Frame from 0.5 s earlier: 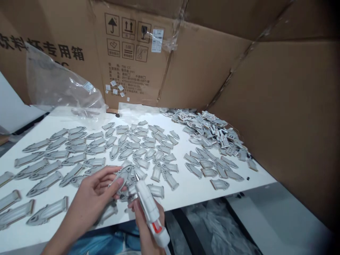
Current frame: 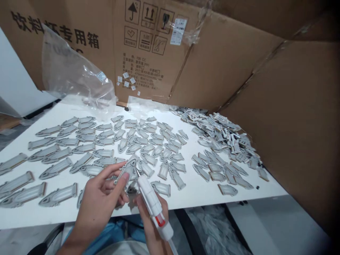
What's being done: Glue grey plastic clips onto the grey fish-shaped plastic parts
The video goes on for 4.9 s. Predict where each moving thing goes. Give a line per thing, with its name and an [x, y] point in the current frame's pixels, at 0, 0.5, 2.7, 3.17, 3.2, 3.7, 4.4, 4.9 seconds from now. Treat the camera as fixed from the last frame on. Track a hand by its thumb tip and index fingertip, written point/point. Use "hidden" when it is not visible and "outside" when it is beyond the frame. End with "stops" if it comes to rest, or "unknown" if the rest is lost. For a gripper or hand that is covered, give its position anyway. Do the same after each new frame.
white hot glue gun: [152, 201] [149, 201] [152, 206] [146, 209] [146, 209] [145, 204] [141, 202] [139, 201]
grey fish-shaped plastic part: [127, 173] [124, 173] [112, 171] [113, 175] [113, 175] [112, 175] [109, 176] [106, 175]
left hand: [132, 174]/[125, 165] [129, 175]/[124, 164] [123, 171]/[114, 167] [123, 170]/[119, 164] [123, 170]/[118, 164] [121, 170]/[117, 166] [118, 169]/[115, 166] [115, 167]/[112, 164]
right hand: [137, 194]/[135, 205] [134, 193]/[134, 202] [136, 199]/[130, 203] [131, 200]/[136, 214] [131, 200]/[135, 214] [134, 199]/[137, 213] unknown

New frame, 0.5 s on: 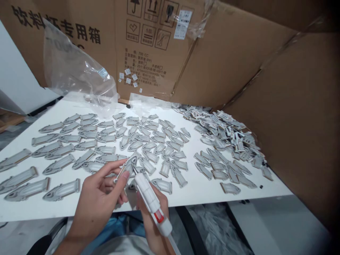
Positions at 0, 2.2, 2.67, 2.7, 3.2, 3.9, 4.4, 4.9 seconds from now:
white hot glue gun: [150, 198] [154, 203] [148, 206] [147, 206] [147, 202] [143, 200] [140, 198] [185, 215]
grey fish-shaped plastic part: [126, 170] [114, 168] [115, 172] [115, 172] [114, 172] [111, 172] [108, 172] [118, 166]
left hand: [131, 173]/[126, 162] [125, 168]/[116, 164] [125, 167]/[120, 161] [125, 167]/[120, 162] [123, 167]/[119, 163] [120, 167]/[117, 163] [117, 164]/[114, 161] [128, 165]/[122, 153]
right hand: [136, 190]/[136, 199] [138, 196]/[132, 200] [133, 197]/[137, 211] [132, 197]/[137, 210] [136, 196]/[139, 210] unknown

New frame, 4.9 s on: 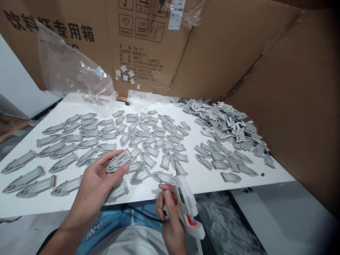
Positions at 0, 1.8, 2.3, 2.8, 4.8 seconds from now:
white hot glue gun: [186, 204] hidden hidden hidden [152, 190]
grey fish-shaped plastic part: hidden [141, 153] [125, 163] [125, 165] [112, 160]
left hand: [129, 160]/[122, 149] [145, 157]/[136, 155] [128, 164]/[124, 164] [126, 166]/[122, 166] [119, 159]/[113, 154]

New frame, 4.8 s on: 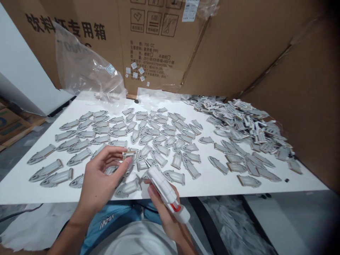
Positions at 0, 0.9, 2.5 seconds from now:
white hot glue gun: [165, 190] hidden [159, 185]
grey fish-shaped plastic part: [125, 158] [133, 161] [129, 159]
left hand: [132, 157]/[125, 151] [136, 159]/[132, 149] [131, 161]/[133, 153]

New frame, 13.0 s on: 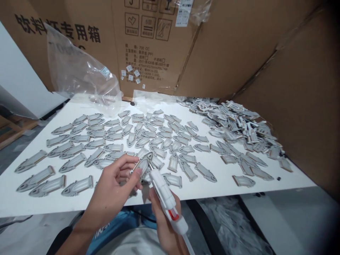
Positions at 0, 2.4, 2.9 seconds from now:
white hot glue gun: [165, 197] [165, 196] [159, 199]
grey fish-shaped plastic part: [142, 166] [126, 160] [130, 164]
left hand: [143, 165]/[138, 163] [134, 159]/[129, 154] [138, 161]/[133, 155]
right hand: [150, 187]/[150, 196] [150, 187]/[146, 193] [144, 192]/[144, 201]

